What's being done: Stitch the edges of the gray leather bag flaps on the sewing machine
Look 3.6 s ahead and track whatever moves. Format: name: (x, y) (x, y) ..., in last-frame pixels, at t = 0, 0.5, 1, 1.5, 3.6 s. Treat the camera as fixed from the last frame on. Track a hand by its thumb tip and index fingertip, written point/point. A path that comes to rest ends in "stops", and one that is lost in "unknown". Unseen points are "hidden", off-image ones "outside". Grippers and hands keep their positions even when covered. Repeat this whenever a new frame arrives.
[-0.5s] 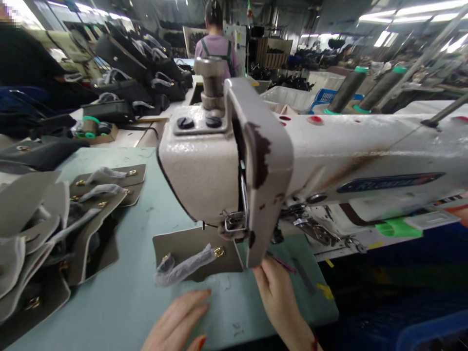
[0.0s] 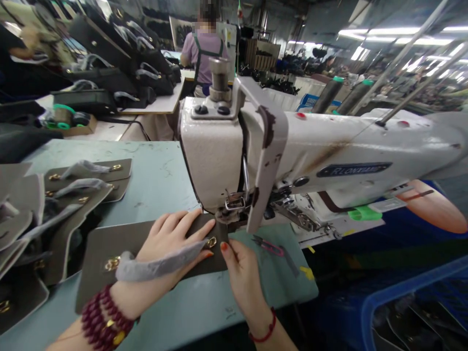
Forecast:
gray leather bag flap with plastic-wrapped handle: (155, 259) (154, 253) (157, 247) (167, 239) (171, 232)
left hand: (206, 247)/(211, 224) (206, 243)/(213, 222) (207, 236)/(209, 223) unknown
right hand: (223, 242)/(214, 254) (224, 240)/(217, 256) (224, 234)/(220, 252) (225, 231)/(218, 246) (223, 222)/(221, 253)

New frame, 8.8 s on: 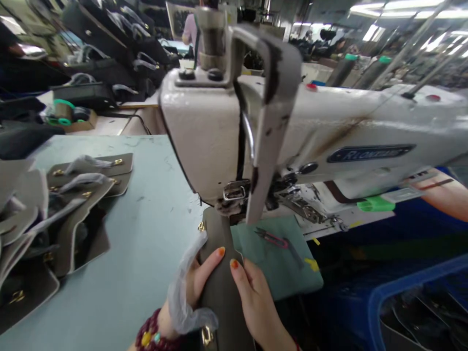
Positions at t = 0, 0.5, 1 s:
gray leather bag flap with plastic-wrapped handle: (222, 283) (220, 276) (218, 261)
right hand: (233, 260)/(221, 268) (232, 254)/(231, 277) (229, 236)/(230, 257)

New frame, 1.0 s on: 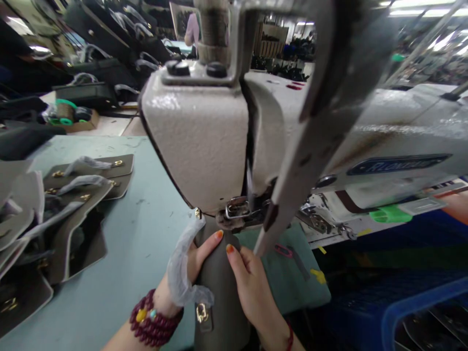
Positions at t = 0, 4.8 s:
gray leather bag flap with plastic-wrapped handle: (218, 273) (212, 242)
left hand: (217, 240)/(220, 224) (212, 221)/(226, 221)

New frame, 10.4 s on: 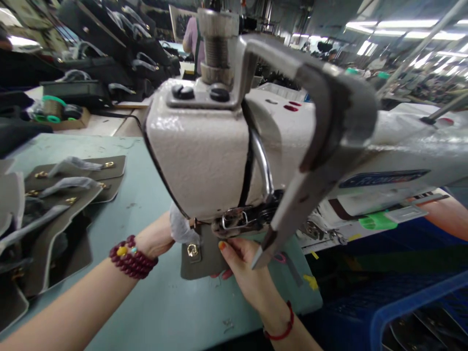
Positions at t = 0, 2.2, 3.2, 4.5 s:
gray leather bag flap with plastic-wrapped handle: (203, 244) (187, 233) (183, 245) (161, 262)
left hand: (210, 216)/(200, 217) (209, 230)/(201, 256) (231, 253)/(224, 241) (210, 255)/(210, 224)
right hand: (219, 242)/(219, 260) (217, 233)/(209, 247) (231, 245)/(231, 262) (221, 235)/(221, 258)

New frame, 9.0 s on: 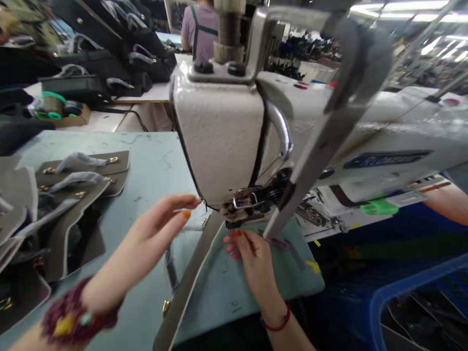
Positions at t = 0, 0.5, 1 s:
gray leather bag flap with plastic-wrapped handle: (190, 275) (215, 271) (222, 283)
left hand: (196, 220)/(196, 210) (222, 213)/(221, 215) (221, 220)/(223, 223)
right hand: (236, 230)/(226, 237) (229, 228)/(230, 248) (229, 228)/(233, 248)

